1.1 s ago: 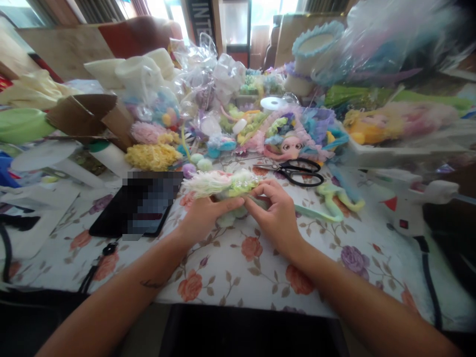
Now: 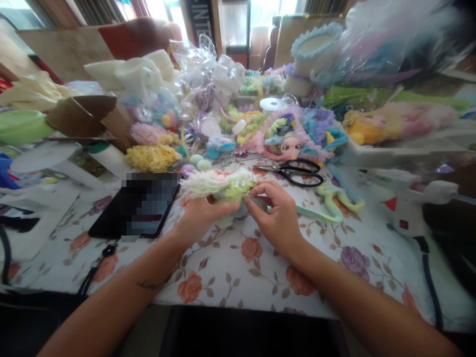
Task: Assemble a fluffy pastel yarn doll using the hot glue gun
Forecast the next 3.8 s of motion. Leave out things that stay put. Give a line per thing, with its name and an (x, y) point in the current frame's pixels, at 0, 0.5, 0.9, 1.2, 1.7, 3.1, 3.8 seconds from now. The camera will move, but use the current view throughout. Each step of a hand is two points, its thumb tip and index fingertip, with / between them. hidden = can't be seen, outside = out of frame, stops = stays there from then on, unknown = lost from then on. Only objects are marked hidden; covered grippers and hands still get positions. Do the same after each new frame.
right hand: (248, 198)/(250, 202) (248, 200)/(244, 201) (249, 203)/(245, 201) (243, 196)/(247, 208) (247, 200)/(245, 203) (249, 201)/(245, 210) (248, 202)/(248, 212)

